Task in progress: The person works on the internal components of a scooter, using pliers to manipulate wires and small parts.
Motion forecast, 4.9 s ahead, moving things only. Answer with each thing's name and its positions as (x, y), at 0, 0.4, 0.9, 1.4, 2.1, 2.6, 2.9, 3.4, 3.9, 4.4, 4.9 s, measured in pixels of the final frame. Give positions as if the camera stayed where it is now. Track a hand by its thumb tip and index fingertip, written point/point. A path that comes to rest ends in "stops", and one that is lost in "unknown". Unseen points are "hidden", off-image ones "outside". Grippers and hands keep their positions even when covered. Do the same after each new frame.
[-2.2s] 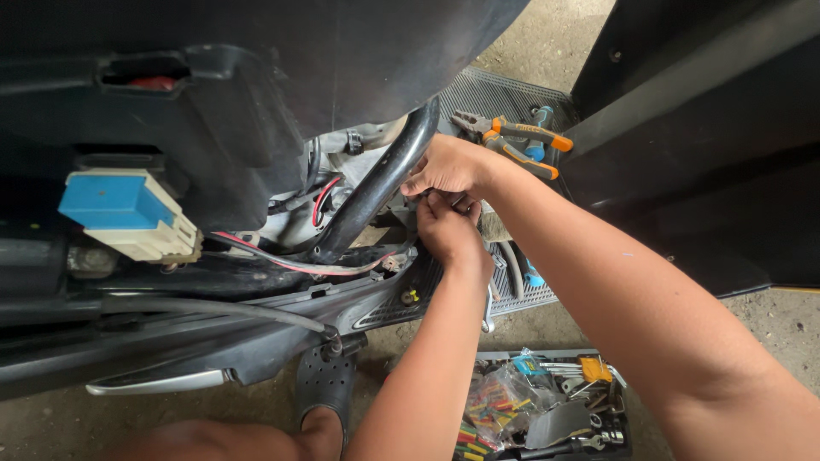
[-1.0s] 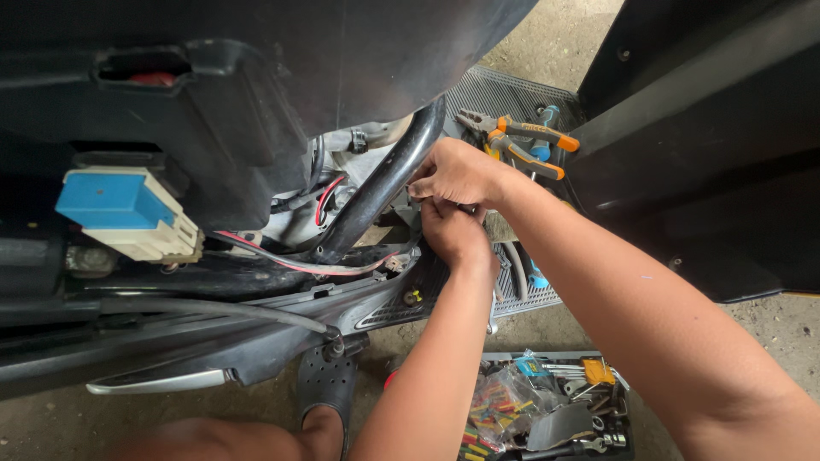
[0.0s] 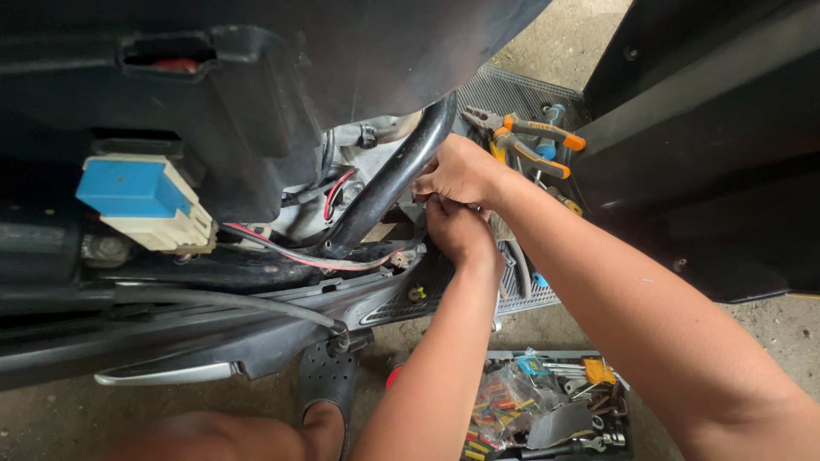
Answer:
right hand: (416, 192)/(412, 179) (412, 189)/(407, 178) (419, 194)/(418, 180) (416, 190)/(415, 177) (412, 189)/(408, 150) (415, 184)/(407, 148) (419, 186)/(414, 173) (415, 179)/(409, 155) (428, 193)/(429, 186) (420, 184)/(421, 190) (414, 182)/(414, 186)

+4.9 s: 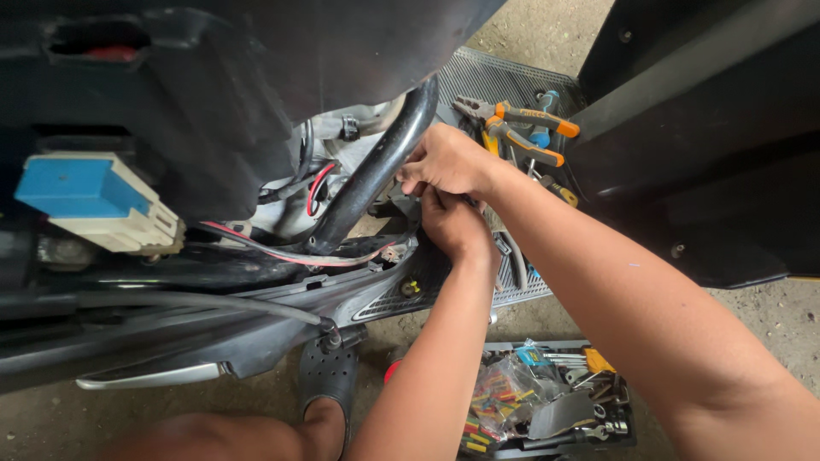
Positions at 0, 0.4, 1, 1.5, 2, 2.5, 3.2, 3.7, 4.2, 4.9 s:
red lighter: hidden hidden (449, 448) (449, 448) (449, 448) (449, 448) (449, 448) (449, 448) outside (457, 421)
small packet of coloured sleeves: (477, 438) (477, 438) (477, 438) (477, 438) (477, 438) (477, 438) (477, 438) (477, 438) (486, 459) outside
left hand: (443, 178)/(449, 168) (443, 179)/(452, 170) (432, 189)/(433, 179) (432, 183)/(439, 183) (424, 192)/(436, 185) (430, 193)/(438, 182) (423, 202)/(436, 195) (426, 203)/(433, 201) (430, 204)/(427, 194) (420, 206)/(430, 199)
right hand: (403, 173)/(403, 178) (409, 174)/(407, 176) (413, 187)/(409, 183) (409, 182)/(405, 181) (393, 179)/(397, 182) (391, 176)/(389, 176) (426, 153)/(418, 159) (577, 297)/(569, 300) (456, 453)/(448, 447) (456, 413)/(457, 406)

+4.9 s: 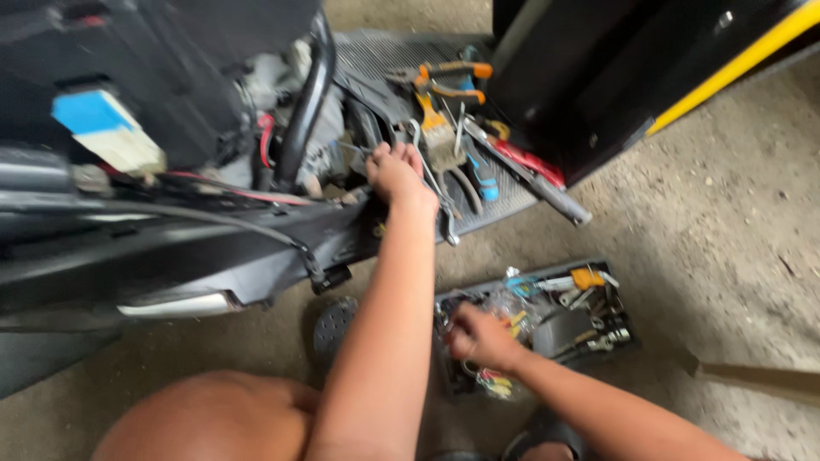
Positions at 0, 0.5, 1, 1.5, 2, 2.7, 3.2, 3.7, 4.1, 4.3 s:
red lighter: (452, 337) (403, 85) (361, 120) (361, 125) (369, 126) (379, 128) (387, 130) (389, 146) (381, 147) (378, 149)
thin grey cable: (365, 152) (365, 135) (362, 132) (365, 134) (367, 137) (368, 133) (366, 127) (364, 131) stops
left hand: (378, 151)/(386, 143) (375, 136)/(384, 125) (378, 131)/(388, 121) (379, 137)/(390, 127) (382, 138)/(387, 130) (383, 131)/(393, 117) (391, 127)/(390, 115) (391, 129)/(387, 119) (386, 158)/(393, 155) (386, 148)/(392, 148)
right hand: (450, 331)/(452, 327) (400, 90)/(390, 100) (348, 111)/(373, 128) (343, 117)/(373, 130) (355, 113)/(375, 131) (361, 96)/(378, 110) (391, 116)/(384, 118) (378, 133)/(376, 122) (375, 135)/(377, 131) (373, 138)/(375, 135)

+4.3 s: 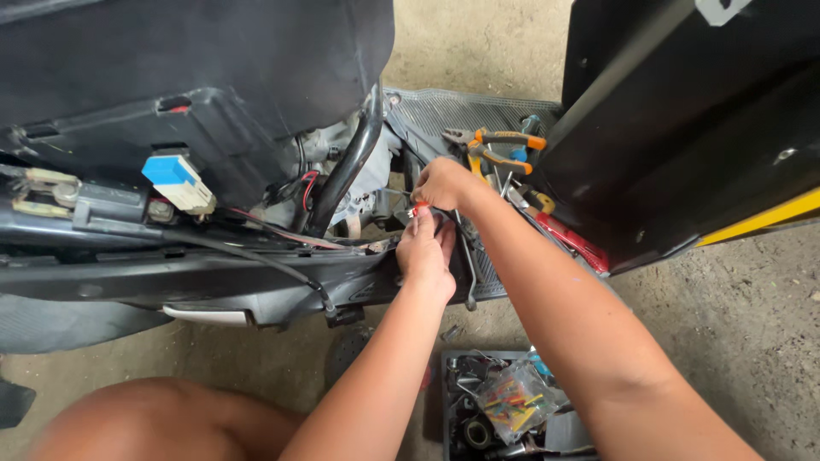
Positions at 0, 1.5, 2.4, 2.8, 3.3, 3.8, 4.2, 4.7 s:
red lighter: (419, 209) (400, 192) (398, 198) (403, 152) (399, 175) stops
thin grey cable: (404, 193) (412, 193) (399, 193) (393, 193) (383, 192) (394, 198) stops
left hand: (422, 212)/(430, 211) (407, 196)/(395, 207) (416, 188)/(423, 189) (429, 195)/(410, 190) (441, 207)/(410, 194) (410, 197)/(414, 193) stops
right hand: (416, 199)/(419, 195) (419, 197)/(420, 199) (391, 188)/(398, 192) (401, 151)/(399, 158) (388, 196)/(396, 196) stops

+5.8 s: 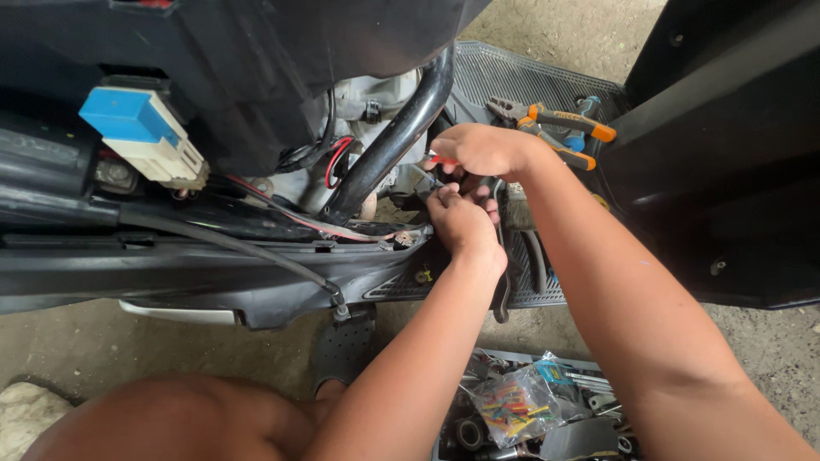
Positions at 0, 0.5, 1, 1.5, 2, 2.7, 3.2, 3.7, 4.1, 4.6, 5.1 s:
red lighter: (441, 160) (440, 165) (439, 170) (449, 163) hidden hidden (543, 191) (508, 179) (500, 187) hidden hidden
thin grey cable: (434, 181) (437, 179) (434, 177) (439, 171) (449, 152) (454, 155) (440, 171) (440, 175) (432, 170) (436, 178) (441, 177)
left hand: (446, 190)/(459, 183) (453, 187)/(467, 179) (451, 184)/(465, 178) (456, 174)/(467, 166) (422, 174)/(462, 143) (466, 151)/(473, 141) (462, 171)/(472, 164) (457, 177)/(458, 168) (441, 178)/(452, 162) (453, 187)/(465, 176) (460, 187)/(470, 175)
right hand: (436, 149)/(433, 169) (462, 115)/(463, 148) (430, 156)/(444, 180) (456, 179)/(439, 158) (447, 177)/(456, 144) (464, 245)/(469, 206) (524, 217)/(538, 210) (489, 195)/(500, 192) (485, 202)/(500, 200) (523, 158)/(526, 152) (551, 157)/(568, 129)

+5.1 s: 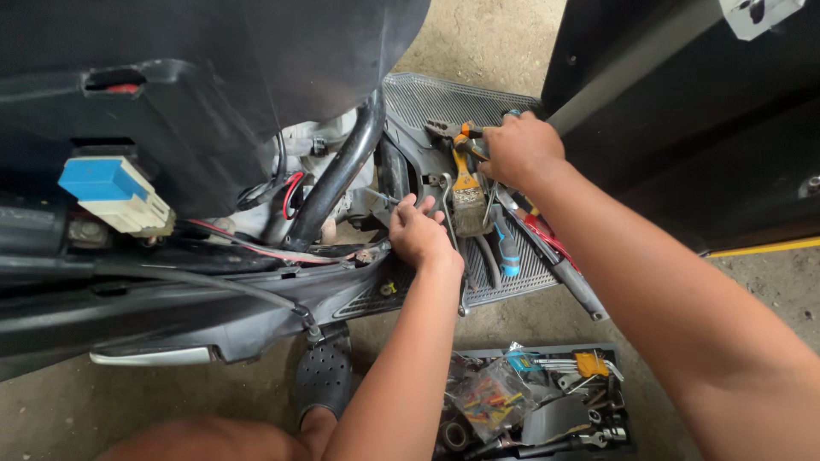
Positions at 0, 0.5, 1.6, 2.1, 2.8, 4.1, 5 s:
orange and grey pliers: (474, 138) (446, 165) (439, 169) (440, 172) (442, 180) (442, 246) (422, 246)
red lighter: hidden hidden hidden hidden hidden (468, 187) (382, 194)
left hand: (406, 205)/(415, 193) (407, 204)/(419, 191) (408, 203)/(422, 191) (407, 203)/(423, 192) (406, 205)/(424, 195) (434, 229)/(455, 230) (432, 234)/(447, 244)
right hand: (482, 168)/(492, 142) (484, 168)/(466, 158) (472, 166)/(459, 160) (474, 167)/(462, 163) (481, 179)/(457, 177) (455, 218)/(450, 201) (368, 183)/(390, 210)

